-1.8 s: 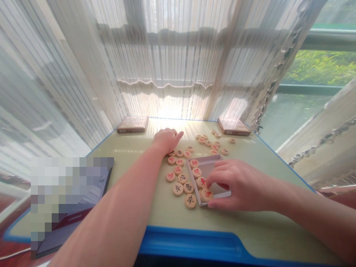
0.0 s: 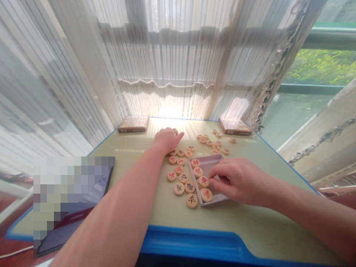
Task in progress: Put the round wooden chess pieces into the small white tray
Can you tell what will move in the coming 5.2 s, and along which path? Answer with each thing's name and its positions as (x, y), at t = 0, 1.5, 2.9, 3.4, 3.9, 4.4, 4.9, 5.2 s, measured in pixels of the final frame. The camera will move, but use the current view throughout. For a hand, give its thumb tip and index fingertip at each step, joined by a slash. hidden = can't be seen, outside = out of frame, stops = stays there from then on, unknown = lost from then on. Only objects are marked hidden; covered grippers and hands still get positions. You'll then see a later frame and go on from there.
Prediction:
small white tray: (211, 179) (211, 178) (217, 179) stops
right hand: (214, 180)/(213, 185) (210, 184)/(212, 189) (212, 147)/(206, 151) (213, 146)/(207, 154) (211, 151)/(205, 154) (210, 154)/(205, 155) (210, 155)/(205, 156) (210, 157)/(205, 155)

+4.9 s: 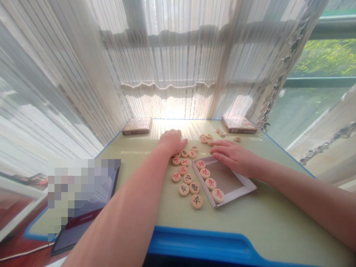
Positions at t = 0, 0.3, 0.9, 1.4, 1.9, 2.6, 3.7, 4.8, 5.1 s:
right hand: (214, 155)/(209, 156) (214, 157)/(209, 155) (213, 159)/(209, 155) (213, 160)/(209, 156) (214, 162)/(209, 155) stops

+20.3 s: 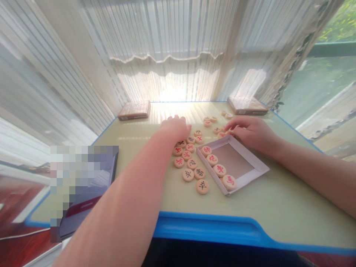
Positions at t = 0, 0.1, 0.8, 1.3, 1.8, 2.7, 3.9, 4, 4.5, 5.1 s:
left hand: (191, 124)/(183, 121) (191, 125)/(183, 121) (190, 125)/(183, 122) (188, 126)/(182, 123) (189, 126)/(183, 123) (197, 130)/(193, 129) (191, 119)/(197, 121) (191, 119)/(196, 120) (177, 104)/(179, 101) (172, 99)/(165, 102)
right hand: (233, 129)/(226, 132) (232, 131)/(225, 134) (242, 122)/(234, 127) (233, 126)/(231, 129) (229, 137)/(221, 139) (236, 129)/(230, 132) (246, 124)/(242, 115) (249, 126)/(243, 115) (263, 113)/(254, 110) (251, 118)/(243, 121)

